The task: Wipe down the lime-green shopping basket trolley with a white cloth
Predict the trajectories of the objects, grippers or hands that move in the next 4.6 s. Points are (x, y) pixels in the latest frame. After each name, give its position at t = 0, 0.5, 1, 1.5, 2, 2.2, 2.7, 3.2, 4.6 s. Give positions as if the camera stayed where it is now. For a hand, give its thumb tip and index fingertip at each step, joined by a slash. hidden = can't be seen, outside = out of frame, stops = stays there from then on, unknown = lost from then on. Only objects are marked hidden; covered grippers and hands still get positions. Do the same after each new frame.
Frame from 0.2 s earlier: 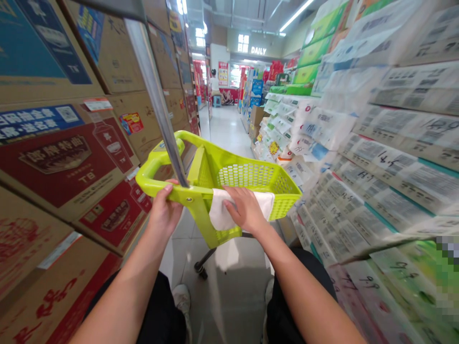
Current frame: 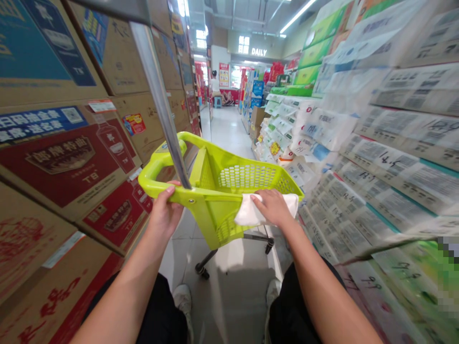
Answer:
lime-green shopping basket trolley: (219, 191) (219, 190) (216, 190) (214, 196) (223, 187) (217, 191) (216, 193) (219, 192) (204, 198)
white cloth: (265, 208) (248, 209) (245, 209) (277, 207) (237, 208) (262, 203) (269, 206) (250, 209) (273, 205)
left hand: (174, 186)/(177, 186) (177, 187)/(180, 186) (171, 188)/(173, 189) (163, 192)/(163, 193) (192, 194)/(188, 195) (178, 189)/(174, 190) (169, 190)/(171, 193) (181, 194)/(181, 198) (144, 196)/(154, 199)
right hand: (253, 198)/(254, 197) (231, 204)/(230, 196) (234, 199)/(238, 203) (265, 199)/(269, 205) (229, 193)/(230, 201) (253, 191)/(255, 198) (255, 192)/(255, 198) (243, 193)/(243, 200) (275, 189)/(272, 196)

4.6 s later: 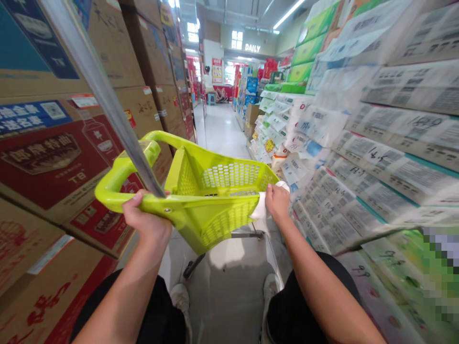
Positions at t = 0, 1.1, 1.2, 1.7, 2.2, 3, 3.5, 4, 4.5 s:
lime-green shopping basket trolley: (199, 195) (201, 194) (202, 195) (207, 189) (210, 188) (200, 190) (202, 191) (204, 192) hidden
white cloth: (269, 201) (263, 204) (254, 206) (258, 205) (247, 203) (265, 205) (235, 209) (267, 212) (234, 215)
left hand: (137, 195)/(148, 198) (148, 196)/(158, 201) (158, 199)/(167, 204) (156, 187)/(163, 190) (177, 190)/(184, 195) (136, 183)/(148, 187) unknown
right hand: (271, 185)/(268, 192) (248, 191)/(249, 198) (237, 193)/(239, 200) (246, 193)/(250, 198) (230, 192)/(232, 195) (254, 189)/(257, 196) (222, 194)/(227, 202) (258, 198)/(263, 208) (210, 200)/(214, 204)

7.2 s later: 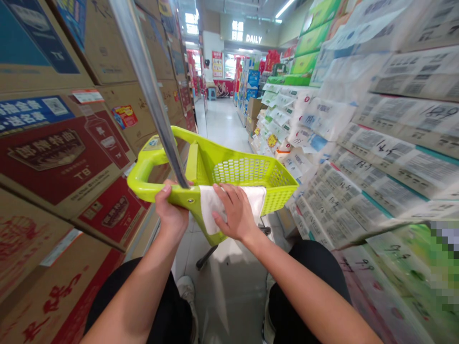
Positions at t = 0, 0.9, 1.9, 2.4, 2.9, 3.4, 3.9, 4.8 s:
white cloth: (231, 205) (233, 203) (230, 199) (272, 193) (235, 200) (273, 195) (239, 201) (239, 203)
left hand: (167, 185)/(176, 191) (175, 185)/(182, 190) (171, 183)/(181, 189) (169, 181)/(172, 186) (170, 183)/(179, 187) (165, 181)/(164, 186) (172, 182)/(186, 184) (172, 186)/(182, 189)
right hand: (212, 214)/(214, 187) (210, 213)/(213, 185) (202, 217)/(212, 184) (261, 193)/(263, 180) (210, 219)/(218, 183) (262, 190)/(263, 183) (214, 209)/(216, 183) (219, 196)/(220, 191)

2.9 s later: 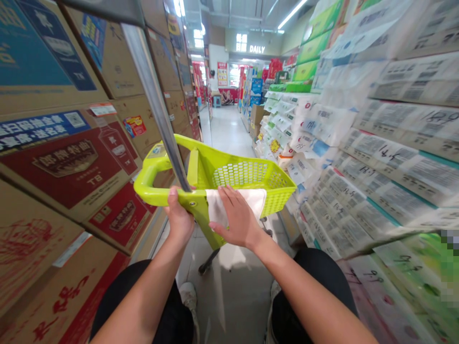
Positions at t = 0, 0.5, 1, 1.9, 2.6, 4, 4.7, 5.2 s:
white cloth: (235, 205) (274, 200) (239, 206) (239, 208) (271, 202) (242, 210) (251, 209) (265, 204)
left hand: (173, 189)/(182, 192) (168, 187)/(168, 191) (175, 188)/(188, 189) (174, 192)/(185, 195) (174, 192)/(185, 195) (173, 194)/(182, 196) (175, 195)/(184, 197) (168, 193)/(177, 198)
right hand: (211, 224)/(219, 189) (263, 196)/(264, 189) (214, 214)/(217, 189) (220, 201)/(221, 197) (263, 188)/(261, 196) (220, 201)/(225, 201) (231, 200)/(239, 201) (246, 199)/(253, 200)

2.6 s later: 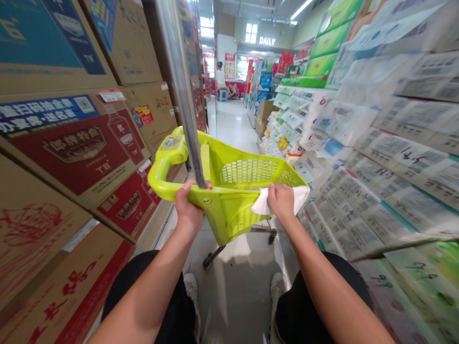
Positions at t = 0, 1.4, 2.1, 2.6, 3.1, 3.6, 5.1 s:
white cloth: (280, 200) (252, 206) (260, 206) (274, 202) (264, 203) (264, 201) (259, 202)
left hand: (186, 184)/(196, 188) (185, 186)/(193, 188) (187, 187)/(195, 190) (180, 185)/(188, 190) (196, 188)/(204, 193) (186, 185)/(195, 188) (181, 185)/(188, 189)
right hand: (273, 186)/(270, 193) (230, 196)/(234, 197) (240, 196)/(247, 198) (255, 195)/(262, 197) (245, 196)/(253, 198) (247, 194)/(252, 195) (240, 203)/(247, 183)

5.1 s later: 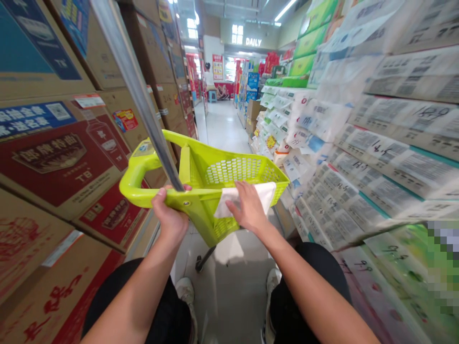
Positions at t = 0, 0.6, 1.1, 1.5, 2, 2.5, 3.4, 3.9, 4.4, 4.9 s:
lime-green shopping basket trolley: (206, 185) (198, 185) (204, 181) (199, 184) (205, 181) (195, 187) (195, 185) (201, 181) (191, 186) (199, 179)
white cloth: (245, 200) (262, 193) (219, 206) (262, 195) (216, 207) (259, 199) (258, 194) (218, 203) (247, 200) (223, 200)
left hand: (162, 189)/(171, 192) (147, 186)/(156, 190) (161, 190)/(170, 192) (143, 181)/(154, 187) (158, 190)/(166, 192) (129, 186)/(140, 187) (132, 179)/(143, 180) (147, 189)/(159, 193) (119, 181)/(133, 182) (157, 188)/(168, 192)
right hand: (226, 202)/(233, 183) (255, 186)/(256, 185) (203, 211)/(207, 186) (255, 189)/(257, 184) (205, 212)/(208, 188) (261, 189)/(263, 190) (253, 191)/(256, 189) (194, 216)/(205, 186) (237, 203)/(240, 188) (203, 212)/(214, 183)

